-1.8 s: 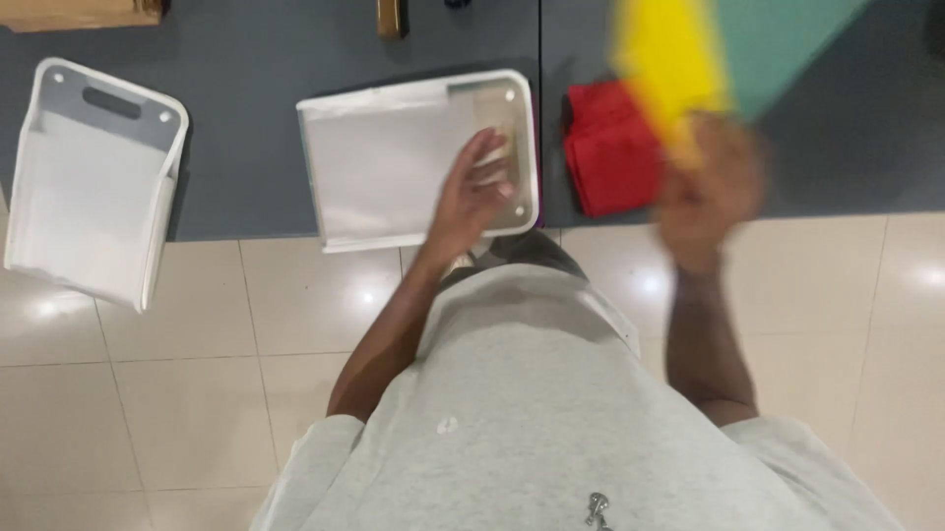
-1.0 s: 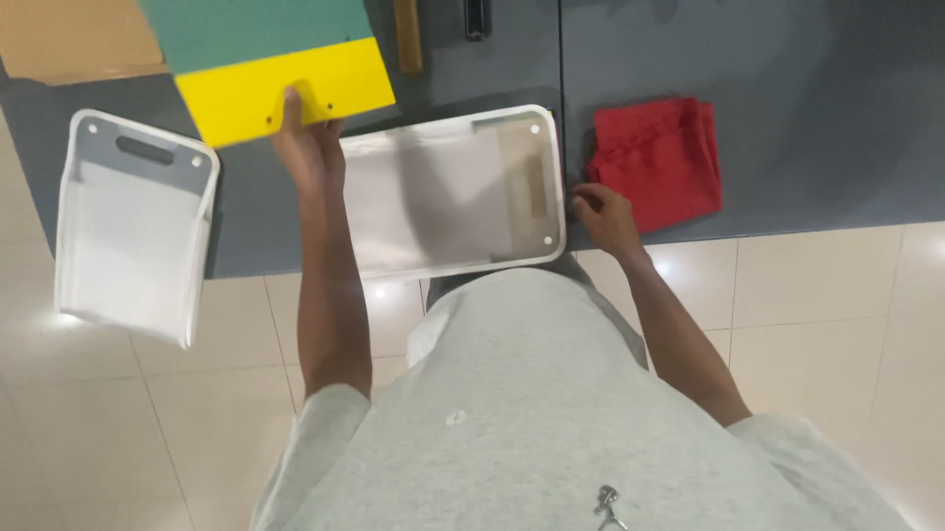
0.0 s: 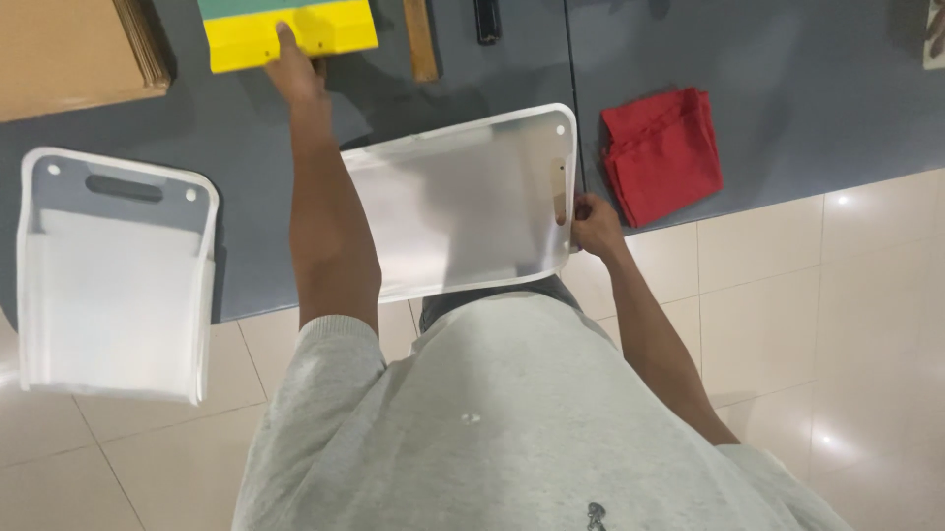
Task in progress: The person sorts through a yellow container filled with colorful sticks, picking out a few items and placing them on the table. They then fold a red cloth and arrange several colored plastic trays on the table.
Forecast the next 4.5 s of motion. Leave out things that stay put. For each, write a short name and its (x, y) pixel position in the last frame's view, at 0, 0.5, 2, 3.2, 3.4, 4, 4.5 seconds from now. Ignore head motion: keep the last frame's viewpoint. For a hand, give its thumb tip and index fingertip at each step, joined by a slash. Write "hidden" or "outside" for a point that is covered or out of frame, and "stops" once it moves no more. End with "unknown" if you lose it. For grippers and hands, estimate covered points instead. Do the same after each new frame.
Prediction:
translucent file case with white trim: (455, 207) (443, 193) (438, 186) (466, 185) (448, 192) (444, 214) (444, 214)
green folder with yellow band: (286, 22) (288, 49) (288, 49) (288, 49) (288, 49) (288, 49) hidden
green folder with tan back: hidden hidden hidden (590, 173) (702, 166) (517, 142) (362, 77)
left hand: (285, 34)/(273, 35) (394, 215)/(347, 200) (422, 221)/(358, 210) (473, 235)/(407, 203) (457, 239)/(394, 207) (486, 236)/(491, 181) (332, 142)/(326, 126)
right hand: (556, 218)/(572, 210) (563, 189)/(570, 187) (521, 170)/(543, 123) (644, 158)/(643, 156) (804, 165)/(807, 173) (534, 222)/(516, 216) (563, 185)/(570, 162)

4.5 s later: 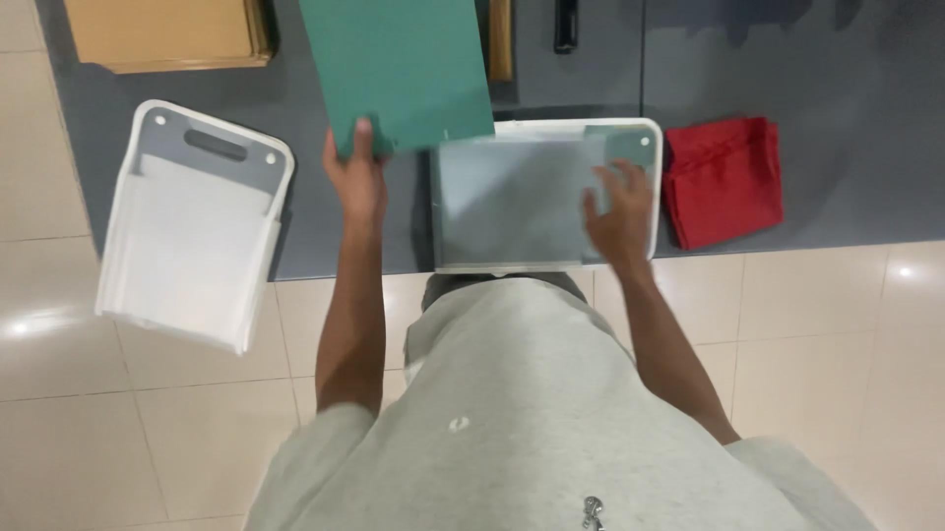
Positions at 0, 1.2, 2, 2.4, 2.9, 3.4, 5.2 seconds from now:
translucent file case with white trim: (543, 195) (548, 193) (551, 194) (492, 151) (495, 170) (499, 175) (520, 119)
green folder with tan back: (399, 62) outside outside outside stops
plain green folder: hidden hidden hidden (611, 150) (592, 170) (593, 173) hidden
left hand: (363, 122)/(362, 108) (419, 73)/(345, 21) (381, 62)/(340, 10) (560, 174)/(526, 92) (493, 178)/(472, 144) (507, 186)/(488, 161) (572, 161)/(570, 112)
right hand: (587, 193)/(597, 169) (646, 225)/(664, 215) (652, 224)/(665, 222) (513, 235)/(530, 183) (617, 174)/(631, 172) (615, 181)/(625, 179) unknown

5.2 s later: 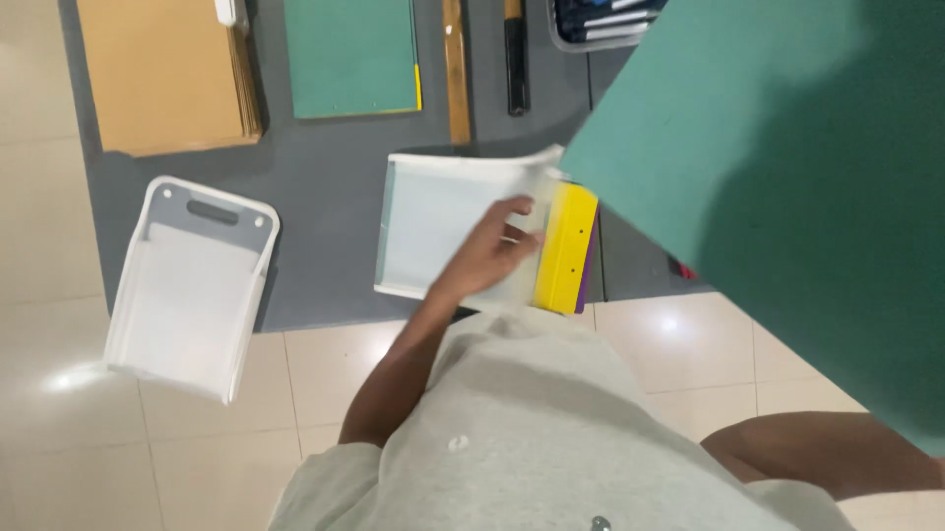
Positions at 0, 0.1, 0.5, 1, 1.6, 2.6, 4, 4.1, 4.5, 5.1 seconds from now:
translucent file case with white trim: (472, 233) (501, 239) (501, 239) (501, 239) (501, 239) (479, 137) (489, 173) (488, 178) (474, 164) (444, 177)
plain green folder: hidden (764, 147) (444, 103) (382, 88) outside outside stops
green folder with yellow band: (564, 248) (564, 248) (564, 248) (564, 248) (564, 248) (564, 248) (582, 166) (579, 170) (566, 164) (702, 112)
left hand: (537, 242)/(533, 199) (565, 253)/(560, 213) (497, 230)/(495, 212) (391, 188)/(390, 163) (340, 41)/(307, 13) (431, 165)/(410, 134) (512, 202)/(491, 194) (513, 202)/(492, 195) (510, 192)/(516, 199) (511, 205)/(509, 215)

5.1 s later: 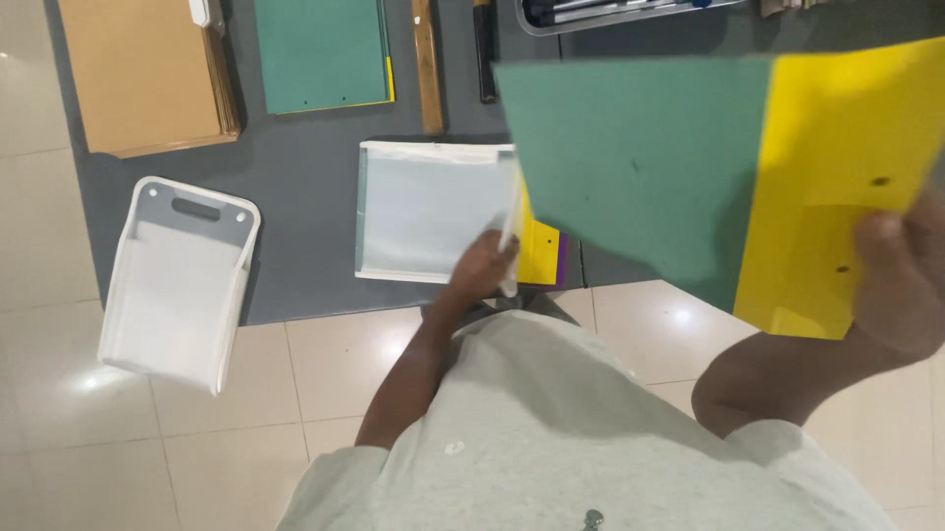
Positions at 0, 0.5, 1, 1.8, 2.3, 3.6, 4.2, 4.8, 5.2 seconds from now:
translucent file case with white trim: (446, 214) (526, 202) (526, 202) (526, 202) (526, 202) (505, 178) (512, 171) (562, 181) (562, 181)
green folder with yellow band: (709, 177) (360, 86) outside (377, 18) stops
green folder with yellow band: (537, 251) (537, 251) (537, 251) (537, 251) (537, 251) (598, 180) (743, 140) outside outside
left hand: (515, 239)/(514, 245) (482, 203)/(479, 178) (408, 111)/(382, 82) (416, 187)/(399, 174) (467, 188)/(456, 169) (580, 206)/(573, 195) (585, 200)/(581, 187) (560, 133)/(552, 100) (427, 75)/(405, 33)
right hand: (856, 230)/(836, 215) (525, 135)/(514, 127) (486, 92)/(482, 84) (432, 95)/(432, 104) (661, 156)/(657, 156) (596, 179)/(608, 178) (814, 142)/(815, 141) (644, 64)/(654, 39) (548, 42)/(553, 33)

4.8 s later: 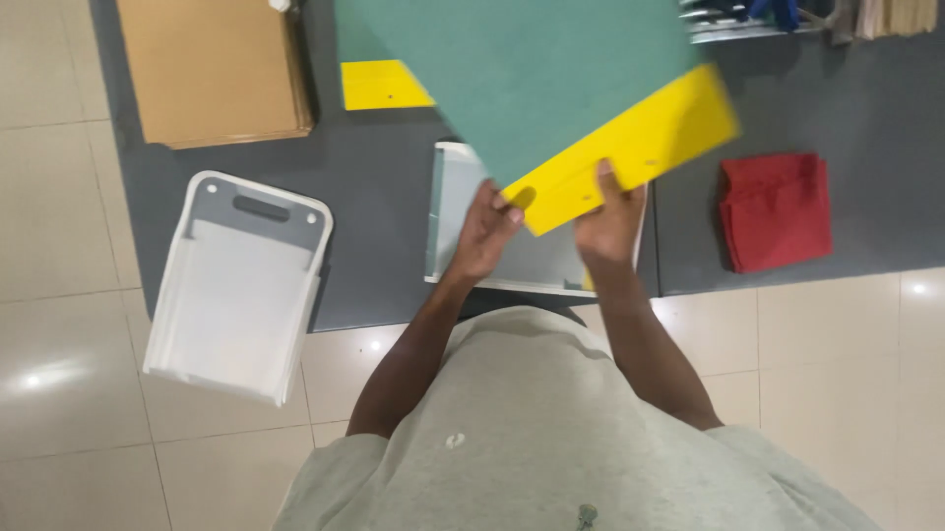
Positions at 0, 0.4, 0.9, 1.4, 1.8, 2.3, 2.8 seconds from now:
translucent file case with white trim: (534, 251) (534, 251) (534, 251) (534, 251) (534, 251) (479, 199) (481, 202)
green folder with yellow band: (546, 81) (426, 46) (399, 21) (375, 29) stops
left hand: (522, 213)/(519, 177) (402, 134)/(384, 92) (372, 111)/(348, 70) (364, 117)/(333, 83) (561, 237)/(555, 211) (589, 251)/(579, 208) (589, 256)/(565, 239)
right hand: (601, 167)/(613, 144) (522, 116)/(529, 104) (466, 91)/(471, 79) (567, 114)/(569, 109) (608, 212)/(624, 205) (594, 204)/(585, 218) (594, 212)/(584, 218)

